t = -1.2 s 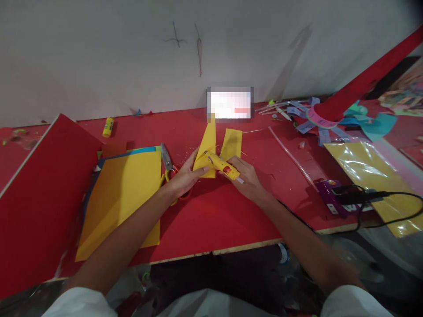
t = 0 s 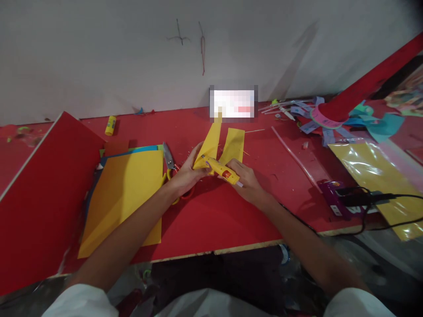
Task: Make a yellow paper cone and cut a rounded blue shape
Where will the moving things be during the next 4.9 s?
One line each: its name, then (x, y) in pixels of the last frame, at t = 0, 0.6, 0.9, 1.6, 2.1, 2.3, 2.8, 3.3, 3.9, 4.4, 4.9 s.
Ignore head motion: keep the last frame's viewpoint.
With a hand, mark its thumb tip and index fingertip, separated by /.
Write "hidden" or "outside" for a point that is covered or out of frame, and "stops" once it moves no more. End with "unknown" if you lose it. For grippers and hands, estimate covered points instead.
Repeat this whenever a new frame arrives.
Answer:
yellow hot glue gun: (225, 172) (230, 165) (230, 165) (228, 167) (224, 173) (223, 174) (226, 169) (222, 175) (220, 179) (220, 177) (225, 173)
left hand: (213, 171)/(207, 142) (214, 173)/(205, 138) (210, 172)/(205, 138) (209, 166)/(210, 146) (208, 167)/(208, 147) (207, 167)/(208, 147) (204, 162)/(203, 144) stops
right hand: (224, 176)/(227, 177) (227, 169)/(225, 165) (227, 169)/(226, 165) (225, 173)/(229, 172) (222, 177)/(228, 177) (222, 178)/(225, 177) (224, 175)/(228, 173) (221, 179)/(228, 179) (222, 180)/(225, 182) (222, 180)/(220, 177) (227, 176)/(229, 177)

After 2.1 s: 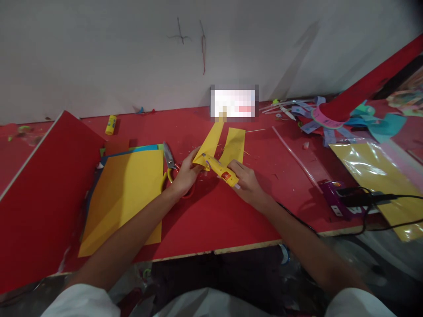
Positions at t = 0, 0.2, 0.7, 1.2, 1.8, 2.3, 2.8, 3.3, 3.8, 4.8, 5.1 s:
yellow hot glue gun: (224, 173) (223, 173) (227, 169) (222, 175) (220, 178) (220, 177) (225, 173) (231, 173) (237, 162) (254, 156) (254, 156)
left hand: (208, 166)/(209, 146) (207, 166)/(208, 147) (205, 162)/(203, 144) (205, 163)/(202, 143) (207, 162)/(202, 143) (207, 162)/(202, 144) (205, 164)/(203, 144) (200, 166)/(198, 139) (199, 165)/(198, 141) (201, 163)/(197, 140) (204, 162)/(203, 142)
right hand: (223, 177)/(228, 177) (222, 178)/(225, 177) (225, 175)/(229, 173) (222, 178)/(228, 179) (222, 179)/(226, 182) (222, 179)/(221, 177) (227, 176)/(229, 177) (228, 173)/(224, 168) (241, 170)/(236, 158) (259, 157)/(260, 151) (258, 146)/(255, 152)

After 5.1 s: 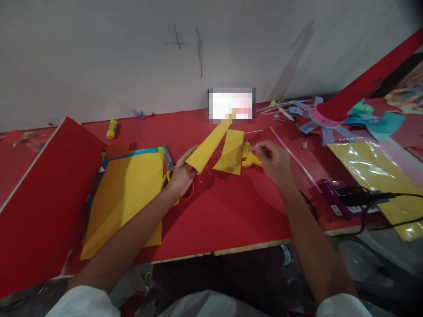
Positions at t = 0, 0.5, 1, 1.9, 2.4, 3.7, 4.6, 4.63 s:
yellow paper cone: (209, 145) (206, 142) (209, 142) (197, 154) (190, 150) (194, 150) (191, 149) (191, 149)
left hand: (202, 164)/(201, 144) (202, 160)/(200, 144) (203, 162)/(200, 141) (199, 155)/(198, 151) (191, 150)/(187, 142) (192, 149)/(194, 149) (186, 146)/(194, 145) (186, 146)/(194, 145)
right hand: (256, 147)/(253, 153) (206, 162)/(203, 161) (206, 166)/(208, 150) (224, 163)/(217, 157) (214, 161)/(219, 166) (224, 158)/(227, 164) (219, 161)/(220, 164) (219, 161)/(221, 164)

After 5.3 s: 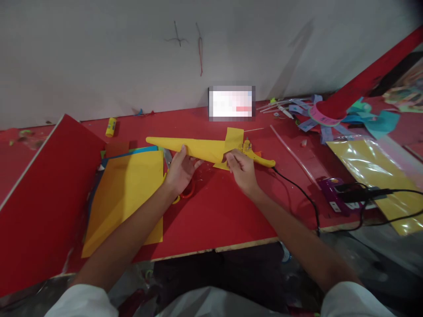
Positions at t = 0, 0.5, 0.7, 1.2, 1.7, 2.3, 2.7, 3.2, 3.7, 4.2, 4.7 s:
yellow paper cone: (191, 148) (175, 134) (165, 105) (169, 104) stops
yellow hot glue gun: (252, 154) (252, 154) (252, 154) (252, 154) (249, 154) (262, 149) (261, 151) stops
left hand: (187, 144)/(195, 144) (176, 128)/(180, 131) (176, 109)/(168, 108) (183, 114)/(171, 110) (176, 123)/(163, 114) (152, 149)/(155, 148) (149, 152)/(154, 151) (143, 158)/(150, 148) (141, 155)/(147, 149) (148, 150)/(148, 149) (145, 147)/(144, 149)
right hand: (227, 154)/(226, 166) (237, 146)/(228, 160) (232, 149)/(225, 163) (231, 149)/(224, 163) (249, 148)/(244, 149) (270, 156)/(266, 152) (264, 152)/(262, 148) (228, 158)/(227, 162) (223, 161)/(221, 165) stops

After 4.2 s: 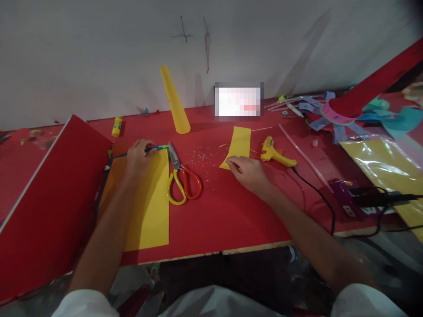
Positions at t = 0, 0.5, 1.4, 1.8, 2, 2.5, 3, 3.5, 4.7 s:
left hand: (154, 149)/(154, 148) (151, 146)/(150, 148) (153, 148)/(151, 151) (153, 149)/(152, 152) (151, 149)/(152, 151) (151, 150)/(153, 154) (152, 152)/(157, 152) stops
right hand: (229, 162)/(227, 166) (229, 162)/(227, 166) (229, 164)/(226, 166) (229, 164)/(226, 166) (229, 164)/(226, 166) (228, 164)/(226, 167) (228, 164)/(226, 167) (229, 164)/(227, 168) (173, 180)/(171, 176)

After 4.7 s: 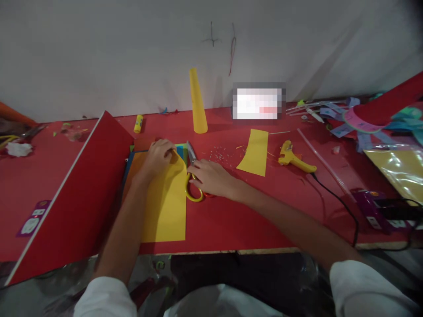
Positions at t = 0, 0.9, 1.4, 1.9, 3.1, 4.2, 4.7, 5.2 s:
scissors with red and yellow handles: (194, 167) (210, 168) (209, 164) (209, 164) hidden hidden hidden hidden
bright blue paper sheet: (178, 153) (178, 189) (177, 220) (178, 217) (208, 188) (235, 160) (229, 167) (227, 173)
stack of yellow paper sheets: (157, 196) (154, 193) (153, 189) (152, 189) (151, 189) (153, 184) (150, 187) (150, 187)
left hand: (170, 153)/(175, 152) (190, 144)/(192, 146) (201, 154)/(201, 140) (200, 153)/(199, 142) (195, 158)/(199, 140) (204, 185)/(192, 186) (206, 182)/(195, 189) (209, 175)/(204, 172)
right hand: (191, 177)/(189, 173) (184, 172)/(183, 154) (190, 163)/(187, 157) unknown

